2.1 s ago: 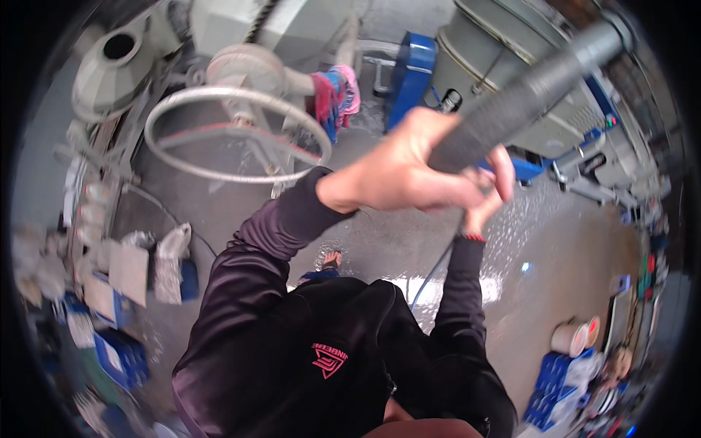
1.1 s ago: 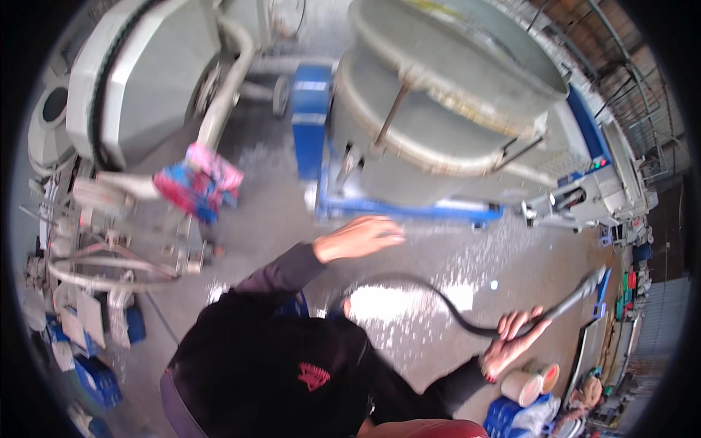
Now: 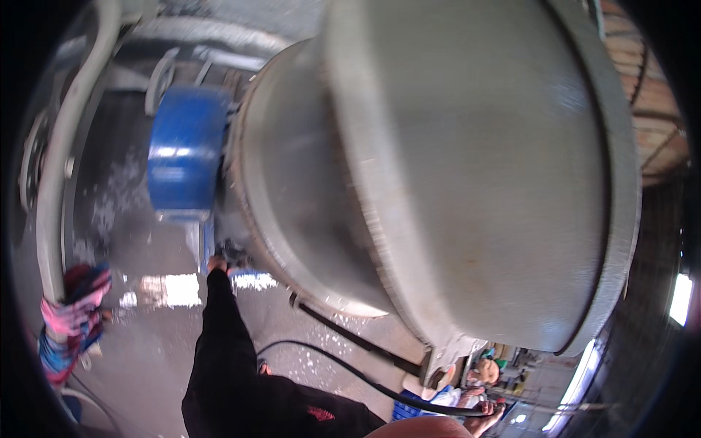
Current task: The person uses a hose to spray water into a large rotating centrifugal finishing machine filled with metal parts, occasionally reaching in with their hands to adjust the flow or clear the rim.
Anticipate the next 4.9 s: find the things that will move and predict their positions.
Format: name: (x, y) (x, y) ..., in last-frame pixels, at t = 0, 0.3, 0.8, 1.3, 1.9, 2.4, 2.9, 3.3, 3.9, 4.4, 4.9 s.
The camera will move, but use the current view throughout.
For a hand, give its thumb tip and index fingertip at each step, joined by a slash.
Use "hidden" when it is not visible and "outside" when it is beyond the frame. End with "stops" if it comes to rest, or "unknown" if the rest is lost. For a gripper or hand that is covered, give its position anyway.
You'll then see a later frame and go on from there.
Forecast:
black rubber hose with blue valve: (466, 413) (474, 388) (446, 384) (415, 426) hidden hidden hidden (618, 190) (593, 191) (627, 312) (626, 312)
left hand: (225, 268)/(220, 265) (214, 245)/(222, 256) (407, 388)/(426, 364) outside/(403, 437) unknown
right hand: (507, 405)/(498, 404) (514, 378)/(505, 389) (475, 385)/(462, 369) (462, 397)/(460, 396) (533, 343)/(542, 331) (573, 345)/(582, 336) (600, 248)/(602, 227) (596, 235)/(602, 208) (599, 234)/(600, 203) (593, 233)/(593, 213) (588, 230)/(590, 213)

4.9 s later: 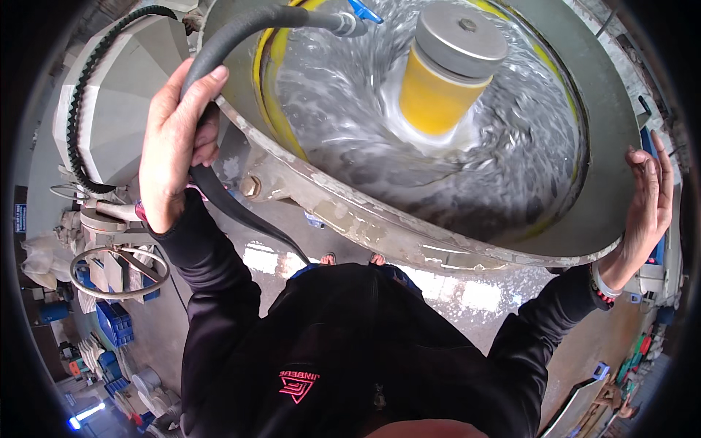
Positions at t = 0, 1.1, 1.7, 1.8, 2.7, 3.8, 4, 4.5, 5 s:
black rubber hose with blue valve: (214, 49) (228, 35) (214, 48) (215, 50) (217, 51) (227, 34) (225, 37) (228, 36) (266, 18)
left hand: (220, 67)/(221, 68) (222, 65)/(223, 65) (224, 64)/(225, 74) (226, 65)/(228, 72) (228, 68)/(230, 76) (223, 62)/(224, 63) (220, 65)/(223, 64) (227, 60)/(231, 63) (267, 62)/(276, 30)
right hand: (650, 162)/(651, 136) (650, 157)/(647, 133) (653, 159)/(648, 135) (654, 161)/(649, 136) (647, 157)/(640, 138) (650, 157)/(644, 138) (649, 155)/(643, 136) (650, 158)/(646, 139) (666, 183)/(662, 158)

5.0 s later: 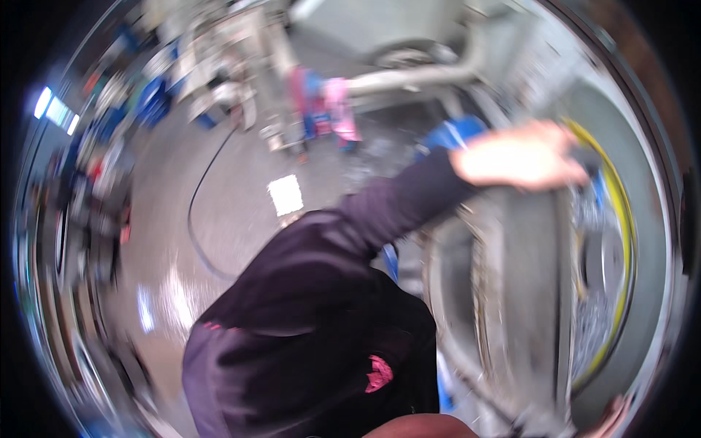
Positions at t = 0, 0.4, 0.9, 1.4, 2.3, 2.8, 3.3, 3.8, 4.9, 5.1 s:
black rubber hose with blue valve: (589, 162) (576, 151) (558, 140) (564, 134) (583, 153) (582, 176) (547, 108) (558, 128) stops
left hand: (572, 181)/(580, 165) (568, 175)/(555, 162) (561, 163)/(549, 149) (556, 150)/(543, 141) (555, 122)/(529, 129) (565, 136)/(544, 135) (537, 98)/(523, 78) (557, 149)/(546, 139) (556, 143)/(543, 141) (554, 144)/(539, 140)
right hand: (622, 401)/(629, 389) (634, 369)/(633, 361) (618, 366)/(621, 358) (621, 367)/(625, 356) (625, 349)/(628, 339) (623, 331)/(627, 320) (621, 325)/(624, 311) (615, 363)/(616, 352) stops

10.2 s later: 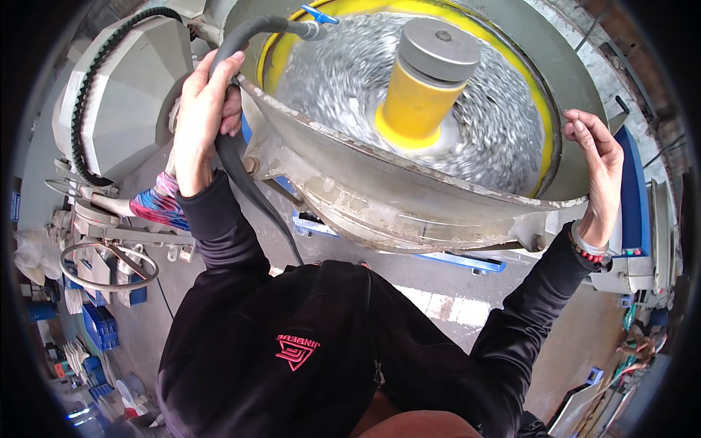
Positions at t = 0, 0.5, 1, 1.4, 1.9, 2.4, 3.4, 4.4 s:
black rubber hose with blue valve: (235, 38) (234, 37) (238, 35) (239, 36) (254, 25) (258, 19) (244, 25) (231, 41)
left hand: (240, 54)/(246, 53) (236, 55)/(239, 60) (241, 54)/(244, 55) (241, 54)/(246, 54) (238, 51)/(242, 52) (211, 46)/(219, 48) (210, 51)/(218, 50) (234, 60)/(243, 57)
right hand: (576, 124)/(566, 116) (575, 122)/(565, 114) (576, 124)/(566, 115) (574, 123)/(563, 114) (588, 128)/(578, 119) (562, 89)/(567, 75) (553, 101)/(547, 91) (591, 135)/(581, 122)

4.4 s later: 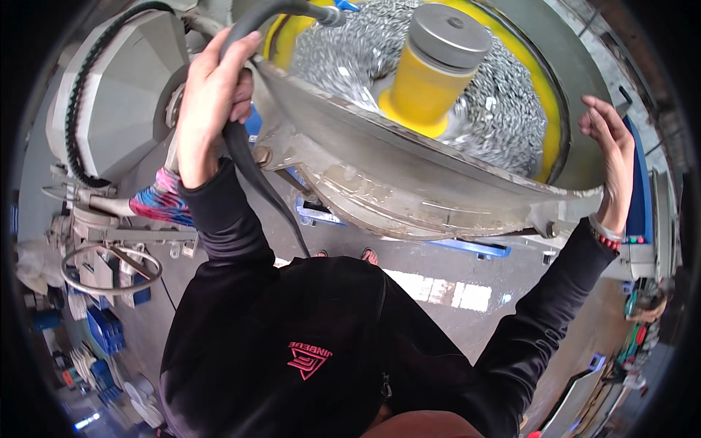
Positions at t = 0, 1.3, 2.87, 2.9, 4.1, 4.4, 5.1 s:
black rubber hose with blue valve: (250, 20) (190, 47) (266, 35) (266, 36) (284, 35) stops
left hand: (256, 38)/(260, 38) (132, 198)/(144, 199) (249, 48)/(250, 46) (250, 48)/(252, 47) (276, 40)/(263, 41) (270, 44)/(262, 44) (286, 40)/(275, 43)
right hand: (594, 111)/(583, 100) (380, 14)/(387, 4) (549, 111)/(547, 99) stops

